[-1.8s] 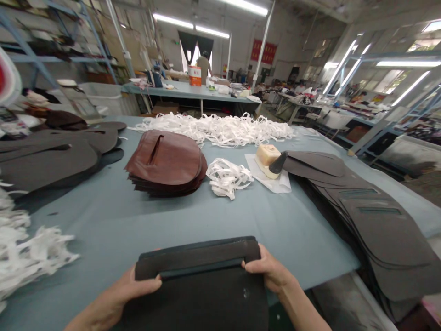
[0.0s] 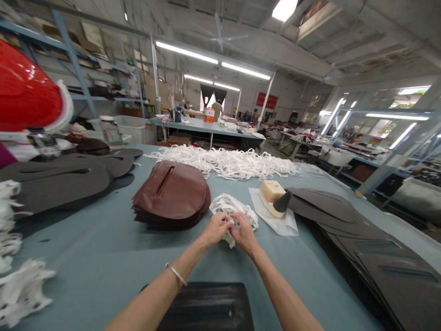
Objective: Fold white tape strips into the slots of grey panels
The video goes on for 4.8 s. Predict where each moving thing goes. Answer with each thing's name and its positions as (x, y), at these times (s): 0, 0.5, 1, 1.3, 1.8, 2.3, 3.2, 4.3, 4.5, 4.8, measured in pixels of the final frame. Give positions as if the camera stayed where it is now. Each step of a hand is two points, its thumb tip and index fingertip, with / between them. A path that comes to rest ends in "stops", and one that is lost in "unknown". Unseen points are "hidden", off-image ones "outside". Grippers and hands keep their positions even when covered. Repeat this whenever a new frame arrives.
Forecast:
white tape strip: (229, 223) (200, 223) (188, 303) (190, 303) (198, 291) (193, 291) (177, 295) (181, 307) (179, 306) (188, 307)
left hand: (234, 221)/(231, 224) (197, 225)/(196, 230) (153, 306)/(149, 320) (150, 300)/(146, 311) (150, 290)/(145, 300) (151, 290)/(143, 302) (137, 294)/(144, 289) (133, 304)/(151, 285) stops
right hand: (233, 227)/(230, 218) (237, 218)/(233, 208) (223, 293)/(230, 307) (228, 299)/(234, 309) (236, 287)/(238, 297) (239, 289)/(239, 298) (172, 284)/(181, 282) (226, 324)/(213, 318) (214, 311)/(209, 317) (168, 300)/(162, 297)

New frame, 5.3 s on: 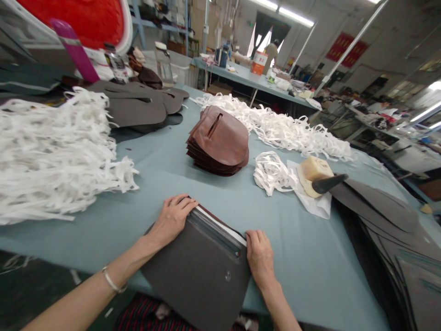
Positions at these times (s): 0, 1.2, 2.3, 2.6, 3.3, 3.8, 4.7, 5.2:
white tape strip: (220, 224) (219, 223) (216, 223) (217, 224) (204, 211) (195, 204) (220, 222) (220, 222)
white tape strip: hidden hidden hidden hidden hidden hidden (127, 190) (147, 207)
left hand: (188, 211)/(199, 204) (210, 233)/(220, 222) (233, 248)/(238, 241) (235, 253)/(242, 242) (181, 208)/(189, 204) (182, 212)/(191, 204) (106, 199)/(117, 184) (76, 192)/(90, 178)
right hand: (249, 236)/(246, 238) (248, 237)/(246, 242) (248, 246)/(242, 244) (249, 248)/(243, 246) (206, 207)/(203, 209) (202, 200)/(199, 204) (134, 194)/(133, 198) (161, 218)/(170, 221)

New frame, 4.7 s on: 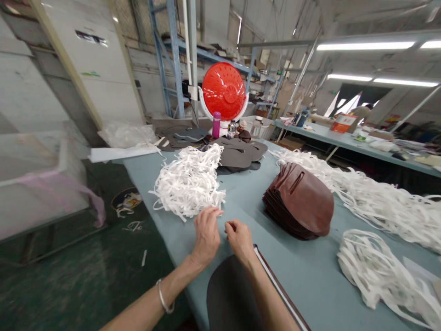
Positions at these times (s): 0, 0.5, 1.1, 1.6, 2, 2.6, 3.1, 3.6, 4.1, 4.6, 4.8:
grey slotted panel with brown back: (245, 299) (245, 299) (245, 299) (245, 299) (245, 299) (245, 299) (245, 299) (245, 299) (245, 299) (245, 299) outside
white tape strip: (223, 219) (233, 241) (272, 311) (283, 329) (281, 325) (283, 321) (284, 318) (283, 321) (282, 320) (278, 312) (276, 309)
left hand: (216, 222)/(223, 214) (197, 207)/(205, 200) (279, 318)/(269, 319) (262, 280)/(262, 286) (254, 274)/(250, 276) (252, 268)/(250, 272) (255, 277)/(258, 277) (244, 289)/(270, 296) (265, 324)/(286, 322) (266, 294)/(274, 282) (257, 270)/(255, 249)
right hand: (227, 225)/(225, 227) (241, 259)/(246, 267) outside outside outside outside outside outside outside outside/(291, 330) (291, 325)/(284, 316)

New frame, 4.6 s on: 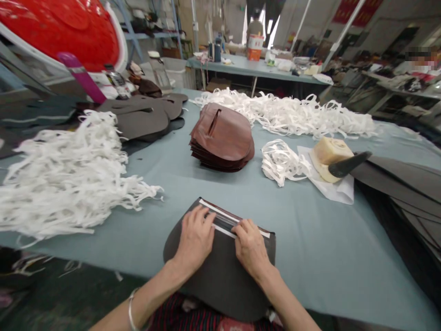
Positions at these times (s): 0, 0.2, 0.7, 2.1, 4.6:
grey slotted panel with brown back: (221, 259) (218, 256) (210, 244) (209, 229) (209, 229)
white tape strip: (223, 231) (221, 230) (215, 224) (224, 233) hidden
left hand: (211, 227)/(216, 215) (198, 217)/(194, 202) (191, 212)/(190, 206) (192, 221)/(203, 212) (136, 205)/(138, 188)
right hand: (240, 233)/(235, 234) (232, 232)/(228, 230) (231, 230)/(232, 235) (206, 221)/(199, 217) unknown

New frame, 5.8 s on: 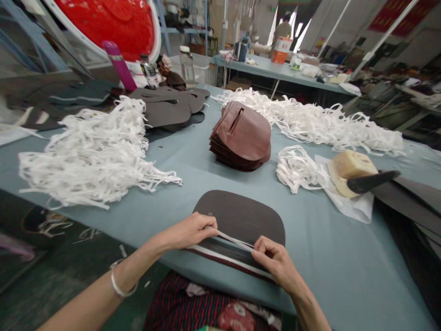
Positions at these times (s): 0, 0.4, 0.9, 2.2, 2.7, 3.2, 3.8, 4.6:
white tape strip: (235, 241) (223, 210) (218, 232) (223, 229) (220, 227) (218, 215) (217, 216) (218, 221)
left hand: (219, 231)/(215, 238) (206, 201)/(206, 204) (188, 215)/(189, 220) (191, 227)/(200, 216) (199, 240)/(208, 221) (206, 215)/(209, 203) (202, 213)/(202, 203) (201, 212)/(206, 200)
right hand: (255, 250)/(265, 263) (242, 221)/(242, 230) (246, 245)/(249, 255) (253, 243)/(253, 251) (254, 244)/(253, 248) (235, 228)/(232, 232) (236, 223)/(235, 226) (238, 242)/(229, 232)

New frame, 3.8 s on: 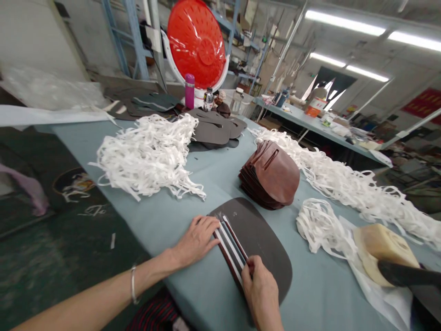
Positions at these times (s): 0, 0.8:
right hand: (248, 265)/(246, 268) (247, 290)/(240, 272)

